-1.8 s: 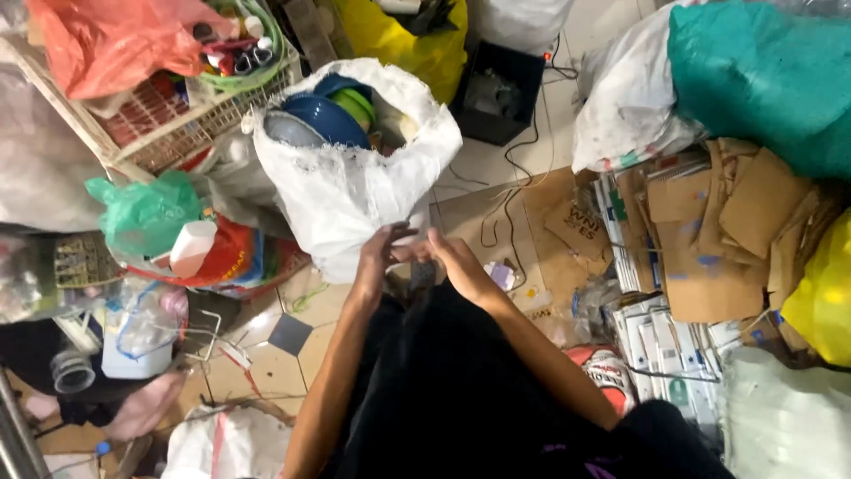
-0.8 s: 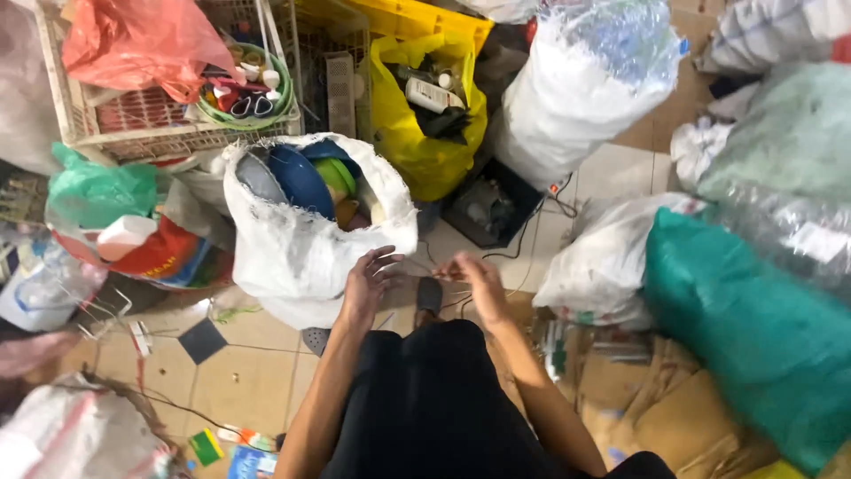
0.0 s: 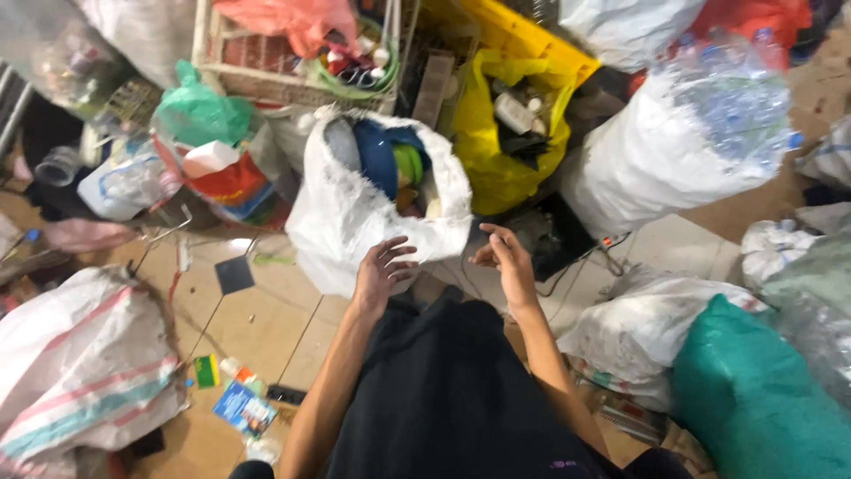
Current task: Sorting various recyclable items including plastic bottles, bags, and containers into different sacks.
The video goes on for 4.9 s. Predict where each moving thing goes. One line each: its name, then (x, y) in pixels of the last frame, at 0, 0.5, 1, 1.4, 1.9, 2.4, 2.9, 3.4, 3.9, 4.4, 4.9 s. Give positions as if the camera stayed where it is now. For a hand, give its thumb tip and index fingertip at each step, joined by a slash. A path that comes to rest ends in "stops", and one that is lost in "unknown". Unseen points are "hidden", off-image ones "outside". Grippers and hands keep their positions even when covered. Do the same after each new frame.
left hand: (382, 244)/(407, 240) (341, 230)/(366, 224) (365, 152)/(386, 147) (389, 125)/(407, 123) (419, 81)/(438, 85) (430, 97)/(447, 102) (397, 169)/(416, 167) (411, 186)/(430, 185) (460, 206)/(477, 205) (606, 238)/(621, 240) (667, 214)/(679, 218)
right hand: (494, 237)/(482, 228) (441, 236)/(431, 233) (469, 144)/(458, 149) (528, 86)/(517, 93) (517, 109)/(507, 111) (565, 137)/(549, 139) (533, 209)/(520, 210) (538, 263)/(527, 262) (576, 269)/(562, 262) (689, 274)/(669, 266) (755, 268)/(737, 259)

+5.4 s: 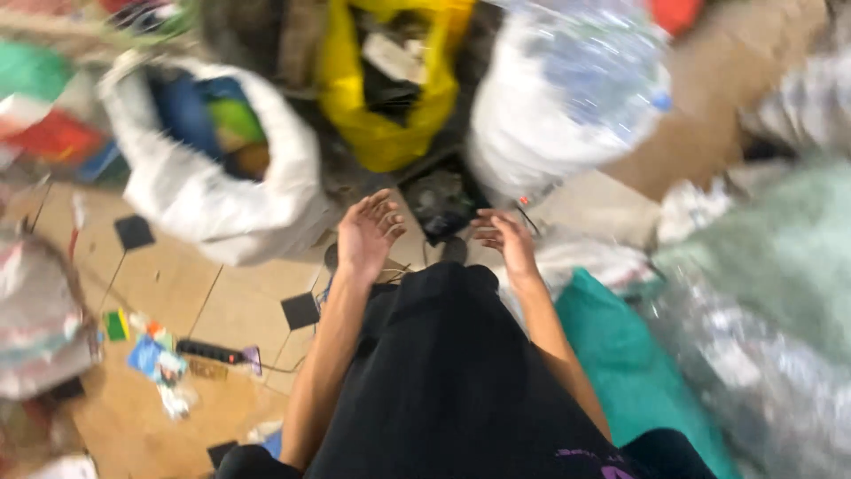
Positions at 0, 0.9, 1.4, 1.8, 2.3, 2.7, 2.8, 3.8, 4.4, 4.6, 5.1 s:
left hand: (362, 201)/(386, 195) (126, 270)/(144, 249) (139, 253)/(154, 230) (138, 261)/(153, 235) (74, 320)/(88, 295) outside outside outside outside outside outside
right hand: (497, 219)/(482, 213) (187, 239)/(183, 244) (198, 219)/(194, 225) (215, 179)/(210, 191) (132, 197)/(133, 214) outside outside (9, 200)/(18, 209) (49, 186)/(76, 173) (58, 180)/(89, 168) (31, 199)/(36, 191)

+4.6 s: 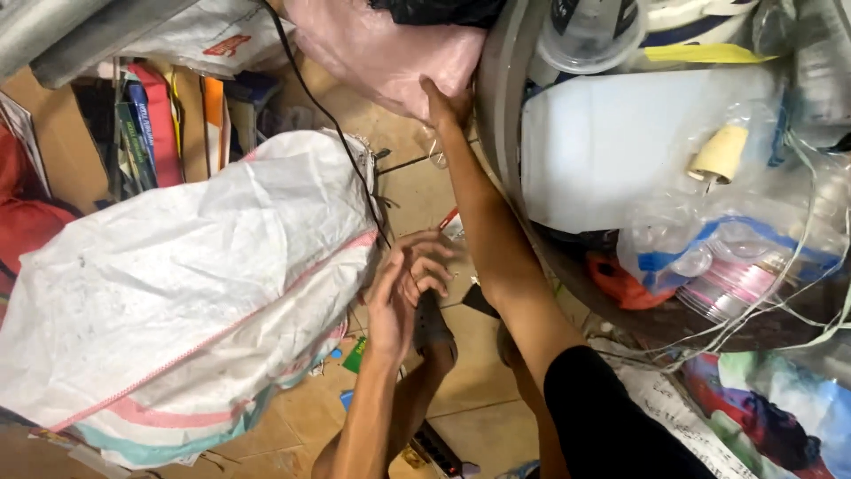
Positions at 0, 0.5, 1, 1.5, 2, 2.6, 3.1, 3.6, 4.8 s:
red printed rice bag filled with plastics: (778, 412) (778, 412) (778, 412) (778, 412) (778, 412) (778, 412) outside (834, 382) hidden
pale pink plastic bag: (392, 56) (407, 85) (467, 57) (494, 24) (453, 108) stops
crumpled black bag: (432, 11) (432, 11) (363, 4) outside outside stops
left hand: (396, 248)/(435, 234) (392, 273)/(417, 252) (431, 95)/(377, 42) (464, 74)/(426, 11) (406, 266)/(398, 245) (600, 428)/(603, 372) outside/(841, 462) outside/(849, 362) unknown
right hand: (422, 71)/(463, 80) (407, 128)/(420, 113) (444, 194)/(455, 166) (449, 113)/(474, 93) (409, 185)/(447, 154) (627, 423)/(583, 381) outside outside unknown

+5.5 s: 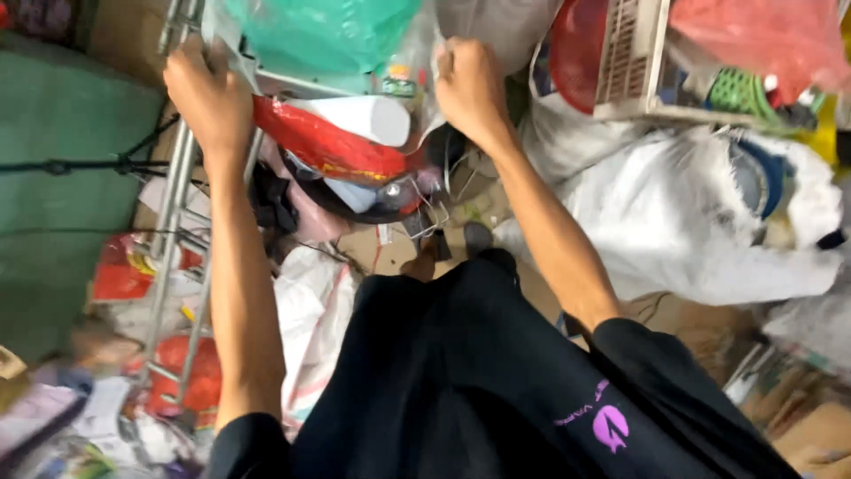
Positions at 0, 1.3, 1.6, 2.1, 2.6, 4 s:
white woven sack of plastic bowls: (691, 213) (691, 213) (691, 213) (691, 213) (642, 196) (619, 200)
red printed rice bag filled with plastics: (339, 93) (287, 37) (288, 59) (296, 72) (299, 111) (299, 111)
left hand: (226, 69)/(216, 74) (333, 124)/(289, 81) (336, 98)/(288, 51) (440, 146)/(388, 120) (633, 181)/(620, 182) (605, 189)/(614, 181)
right hand: (441, 63)/(445, 73) (369, 161)/(391, 96) (493, 193)/(492, 174) (660, 242)/(684, 228) (743, 230)/(764, 240) (642, 290)/(646, 293)

